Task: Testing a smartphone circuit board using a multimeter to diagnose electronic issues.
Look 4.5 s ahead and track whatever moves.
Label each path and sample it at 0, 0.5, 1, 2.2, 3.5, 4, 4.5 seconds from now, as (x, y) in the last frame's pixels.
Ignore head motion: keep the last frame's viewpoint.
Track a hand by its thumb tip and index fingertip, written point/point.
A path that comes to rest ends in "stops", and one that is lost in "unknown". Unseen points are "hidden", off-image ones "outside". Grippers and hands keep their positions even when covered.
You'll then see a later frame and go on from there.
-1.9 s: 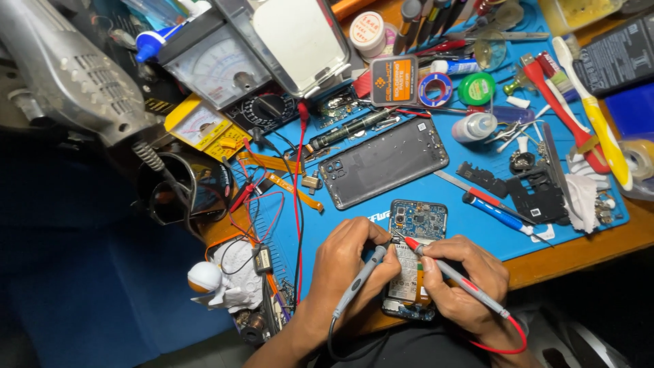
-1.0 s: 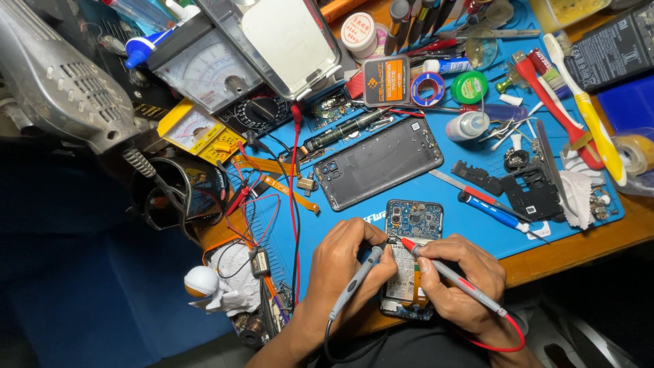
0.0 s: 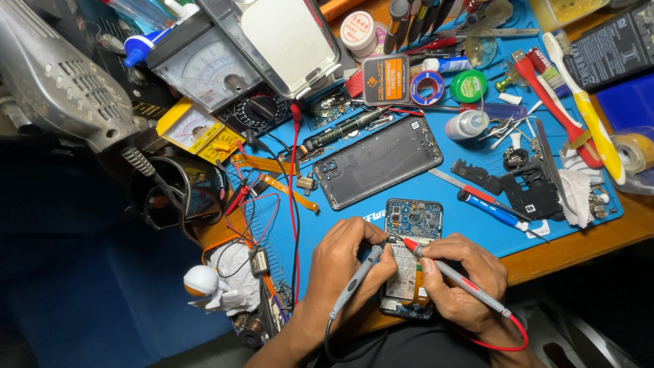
red and gray multimeter probe: (457, 277) (455, 276) (454, 276) (453, 275) (470, 253) (458, 247) (455, 245)
right hand: (423, 257)/(425, 252) (423, 256)/(423, 253) (420, 255)/(423, 253) (422, 255)/(423, 253) (433, 244)/(424, 237) (421, 241)/(417, 231) (418, 240)/(416, 231)

